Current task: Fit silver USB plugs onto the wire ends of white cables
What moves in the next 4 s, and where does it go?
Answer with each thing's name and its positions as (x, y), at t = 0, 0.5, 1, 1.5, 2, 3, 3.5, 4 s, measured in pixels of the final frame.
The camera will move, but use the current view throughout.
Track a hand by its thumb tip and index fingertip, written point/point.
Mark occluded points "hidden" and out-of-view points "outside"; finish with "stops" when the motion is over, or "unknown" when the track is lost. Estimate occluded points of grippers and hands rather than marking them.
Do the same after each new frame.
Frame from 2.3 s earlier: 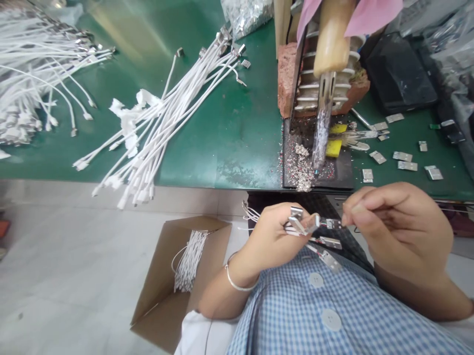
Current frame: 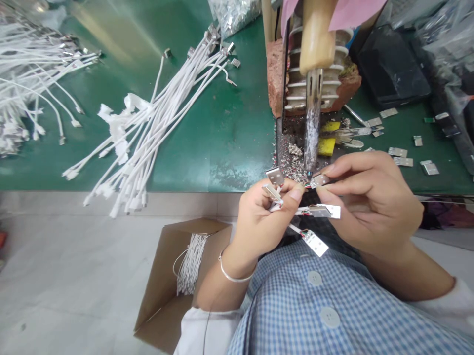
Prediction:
bunch of white cables with silver USB plugs: (290, 211) (289, 216) (290, 218) (304, 237) (300, 237) (295, 230) (296, 231) (298, 225)
left hand: (300, 187)/(297, 205) (298, 196)/(296, 215) (298, 200)/(295, 218) (314, 239)/(308, 248) (316, 223)/(316, 233) (308, 212)/(308, 227) (313, 215)/(309, 229) (301, 209)/(299, 223)
right hand: (319, 194)/(324, 196) (318, 199)/(322, 209) (324, 203)/(332, 210) (323, 220)/(319, 213) (326, 205)/(329, 209) (326, 205)/(327, 203) (326, 205)/(322, 202) (326, 211)/(319, 194)

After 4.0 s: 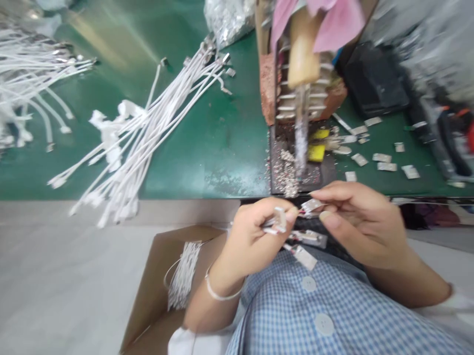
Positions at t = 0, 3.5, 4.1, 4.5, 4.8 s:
bunch of white cables with silver USB plugs: (287, 232) (295, 252) (285, 232) stops
left hand: (290, 216)/(289, 230) (298, 230)/(302, 231) (280, 202)/(288, 212) (282, 201)/(290, 207) (284, 200)/(291, 209)

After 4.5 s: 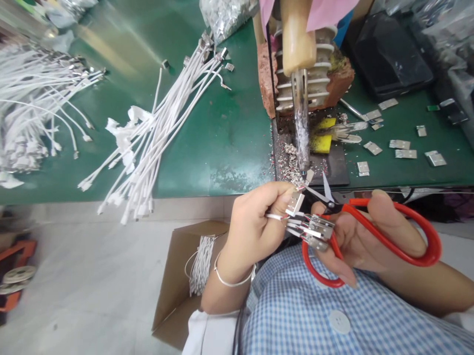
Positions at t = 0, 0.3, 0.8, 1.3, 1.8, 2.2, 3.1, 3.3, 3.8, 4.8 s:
red-handled scissors: (347, 217) (344, 219) (342, 220) (343, 220) (343, 221) (342, 221) (334, 236) (337, 237) (338, 226) (339, 227)
left hand: (290, 194)/(299, 200) (292, 193)/(300, 202) (288, 193)/(298, 199) (288, 194)/(298, 200) (288, 193)/(298, 199) (289, 195)/(299, 201) (288, 205)/(296, 210) (291, 206)/(298, 212) (297, 197)/(305, 197) (301, 196)/(304, 196)
right hand: (373, 185)/(327, 258) (380, 201)/(322, 253) (364, 211)/(315, 235) (366, 216)/(310, 236) (368, 224)/(310, 239) (368, 220)/(320, 244) (329, 257)/(324, 240) (338, 251)/(327, 243) (341, 236)/(323, 234) (344, 237)/(321, 232)

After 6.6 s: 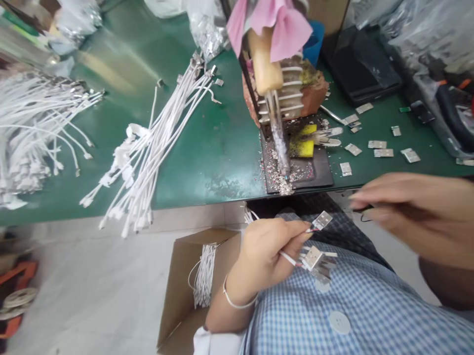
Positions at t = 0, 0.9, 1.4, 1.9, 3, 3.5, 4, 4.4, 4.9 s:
bunch of white cables with silver USB plugs: (300, 256) (297, 259) (295, 258) (293, 258) (290, 250) (294, 261) (295, 266) stops
red-handled scissors: hidden hidden hidden hidden outside (448, 175) (374, 243) (358, 246) (359, 248)
left hand: (309, 236)/(309, 232) (305, 241)/(310, 239) (303, 238)/(307, 241) (300, 237)/(301, 236) (294, 231)/(302, 230) (301, 235)/(302, 238) (304, 240)/(305, 242) (306, 244)/(310, 250) (306, 244)/(312, 251)

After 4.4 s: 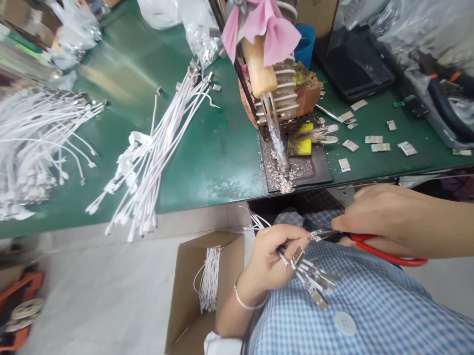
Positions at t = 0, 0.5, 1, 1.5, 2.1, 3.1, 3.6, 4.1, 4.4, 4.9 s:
bunch of white cables with silver USB plugs: (298, 263) (298, 264) (299, 263) (300, 263) (297, 265) (290, 294) (296, 278) (297, 249) (292, 239) (287, 223)
red-handled scissors: (359, 240) (360, 241) (360, 240) (361, 241) (350, 239) (389, 245) hidden hidden hidden hidden
left hand: (308, 240)/(313, 246) (308, 241)/(314, 247) (309, 241)/(315, 247) (310, 241)/(316, 247) (305, 239)/(307, 243) (297, 265)/(303, 268) (302, 255)/(305, 251) (287, 237)/(300, 227) (283, 225)/(295, 215) (278, 207)/(285, 197)
right hand: (341, 228)/(350, 239) (338, 237)/(352, 244) (339, 239)/(353, 241) (341, 246)/(356, 243) (333, 236)/(334, 236) (353, 235)/(347, 240) unknown

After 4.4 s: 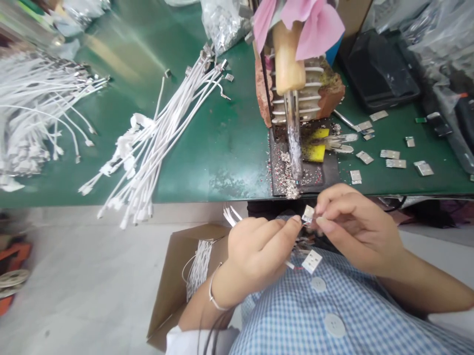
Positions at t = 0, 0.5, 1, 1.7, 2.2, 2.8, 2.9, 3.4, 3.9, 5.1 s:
bunch of white cables with silver USB plugs: (295, 248) (292, 232) (291, 229) (291, 228) (291, 228) (291, 231) (291, 231) (291, 235) (294, 239) (292, 226)
left hand: (285, 232)/(300, 223) (284, 213)/(292, 204) (283, 208)/(288, 197) (283, 207)/(287, 195) (279, 206)/(287, 196) (280, 209)/(287, 198) (278, 211)/(286, 201) (279, 215)/(288, 209) (282, 219)/(292, 212) (276, 204)/(285, 199)
right hand: (323, 220)/(329, 227) (318, 207)/(319, 214) (314, 200)/(314, 205) (309, 200)/(311, 204) (311, 200)/(314, 203) (310, 204)/(307, 209) (310, 206)/(306, 211) (316, 212)/(314, 215) (318, 208)/(321, 212) (310, 198)/(313, 205)

